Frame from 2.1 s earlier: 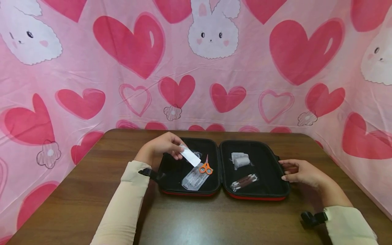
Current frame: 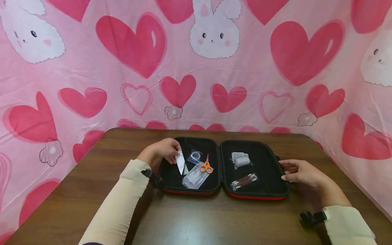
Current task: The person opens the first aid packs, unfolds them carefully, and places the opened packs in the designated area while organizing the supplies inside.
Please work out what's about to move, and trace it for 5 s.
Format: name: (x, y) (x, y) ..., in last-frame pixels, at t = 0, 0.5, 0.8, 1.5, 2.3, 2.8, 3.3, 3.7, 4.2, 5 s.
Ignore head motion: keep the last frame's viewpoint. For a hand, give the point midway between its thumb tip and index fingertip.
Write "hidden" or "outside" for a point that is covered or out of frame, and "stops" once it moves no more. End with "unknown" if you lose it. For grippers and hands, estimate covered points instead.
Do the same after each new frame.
white adhesive bandage packet: (182, 163) (188, 165) (190, 166) (193, 168) stops
small orange-handled scissors: (206, 166) (206, 166) (206, 166) (206, 166) (206, 166) (206, 166) (208, 167) (207, 167) (203, 166) (195, 162)
left hand: (179, 156) (184, 162) (185, 165) (186, 168) (192, 156) (205, 163) (210, 168) (205, 171) (202, 173) (193, 165)

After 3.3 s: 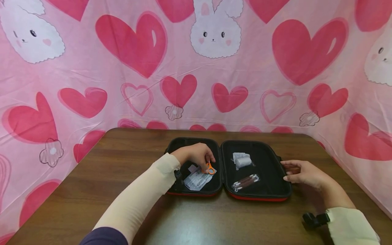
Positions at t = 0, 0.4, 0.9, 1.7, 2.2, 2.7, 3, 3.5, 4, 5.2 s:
small orange-handled scissors: (209, 167) (208, 168) (204, 167) (196, 163) (189, 158) (180, 153) (176, 153) (175, 154) (180, 155) (189, 160)
left hand: (211, 169) (206, 171) (203, 174) (194, 166) (188, 160) (179, 155) (175, 155) (174, 156) (178, 157) (185, 159)

